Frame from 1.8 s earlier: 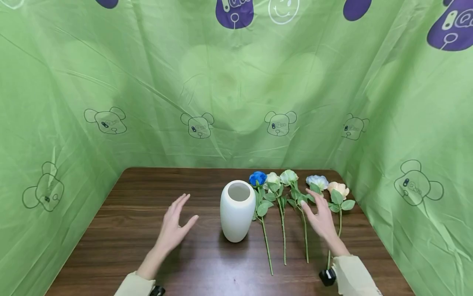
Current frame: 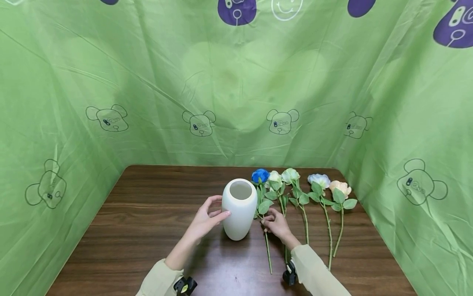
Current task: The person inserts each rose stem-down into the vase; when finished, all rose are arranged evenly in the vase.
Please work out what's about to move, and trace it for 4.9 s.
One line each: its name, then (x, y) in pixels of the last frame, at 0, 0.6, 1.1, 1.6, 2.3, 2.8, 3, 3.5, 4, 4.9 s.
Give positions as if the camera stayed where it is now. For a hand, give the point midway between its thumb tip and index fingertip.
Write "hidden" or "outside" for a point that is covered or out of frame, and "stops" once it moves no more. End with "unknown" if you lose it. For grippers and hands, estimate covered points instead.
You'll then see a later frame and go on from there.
deep blue rose: (260, 177) (271, 162) (290, 146) (315, 132) (342, 102) (270, 91) (250, 101) (227, 128) (224, 141) (219, 173)
right hand: (263, 218) (271, 211) (278, 199) (288, 183) (291, 151) (255, 164) (248, 168) (237, 183) (238, 187) (251, 180)

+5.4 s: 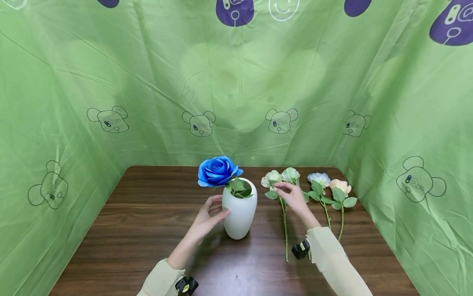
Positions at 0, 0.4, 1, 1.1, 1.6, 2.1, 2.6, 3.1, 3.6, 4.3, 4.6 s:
cream white rose: (272, 178) (272, 178) (272, 180) (274, 180) (269, 180) (273, 163) (282, 142) (317, 123) (372, 110) (270, 114) (221, 133)
right hand: (275, 188) (280, 199) (283, 211) (282, 213) (282, 217) (277, 207) (277, 191) (286, 176) (306, 150) (251, 163) (242, 175)

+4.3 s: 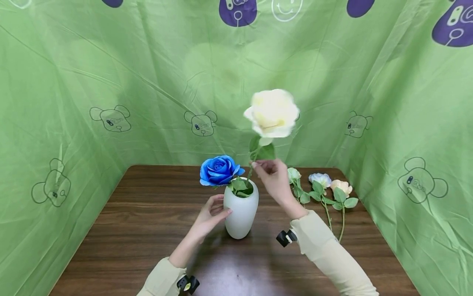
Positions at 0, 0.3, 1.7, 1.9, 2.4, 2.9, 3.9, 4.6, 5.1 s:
cream white rose: (272, 113) (223, 133) (243, 160) stops
pale green rose: (293, 175) (293, 175) (293, 175) (293, 175) (293, 175) (293, 175) (289, 164) (305, 122) (327, 97)
right hand: (253, 163) (244, 174) (281, 183) (287, 189) (301, 200) (308, 208) (293, 203) (297, 182) (305, 161)

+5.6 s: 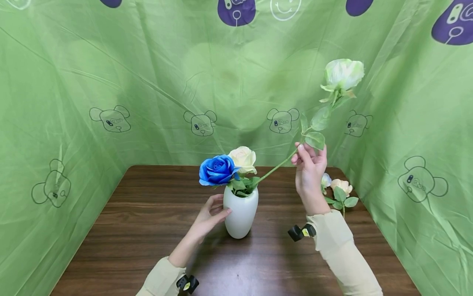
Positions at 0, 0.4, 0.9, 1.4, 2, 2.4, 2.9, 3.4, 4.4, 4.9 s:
pale green rose: (344, 76) (326, 68) (335, 62) (287, 88) (272, 110) (270, 115) (276, 122) (267, 123) (255, 144) (245, 142)
right hand: (305, 141) (291, 143) (289, 140) (265, 158) (254, 175) (250, 176) (266, 155) (261, 147) (251, 171) (244, 168)

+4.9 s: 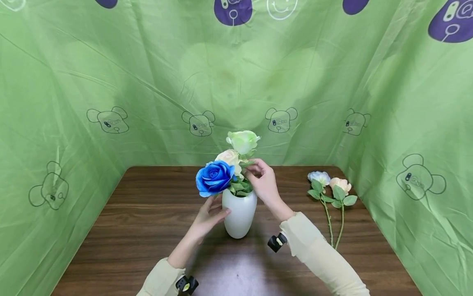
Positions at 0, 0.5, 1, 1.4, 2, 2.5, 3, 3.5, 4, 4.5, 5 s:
pale green rose: (243, 141) (251, 143) (255, 142) (253, 142) (241, 141) (239, 142) (235, 148) stops
right hand: (243, 168) (251, 165) (252, 165) (247, 163) (241, 164) (241, 163) (239, 169) (242, 168) (266, 168) (284, 183) (304, 195)

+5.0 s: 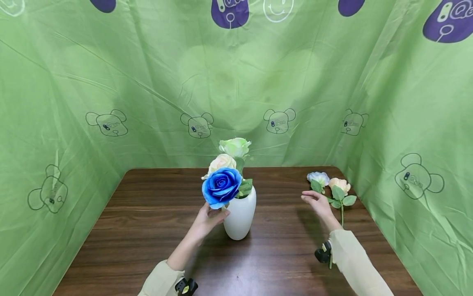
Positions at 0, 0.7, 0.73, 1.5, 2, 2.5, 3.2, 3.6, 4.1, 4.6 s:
pale lavender-blue rose: (318, 178) (318, 178) (318, 178) (318, 180) (315, 181) (302, 170) (304, 142) (310, 125) (354, 101) (375, 85)
right hand: (303, 195) (325, 209) (325, 210) (328, 215) (321, 216) (314, 210) (300, 191) (294, 180) (308, 155) (311, 143)

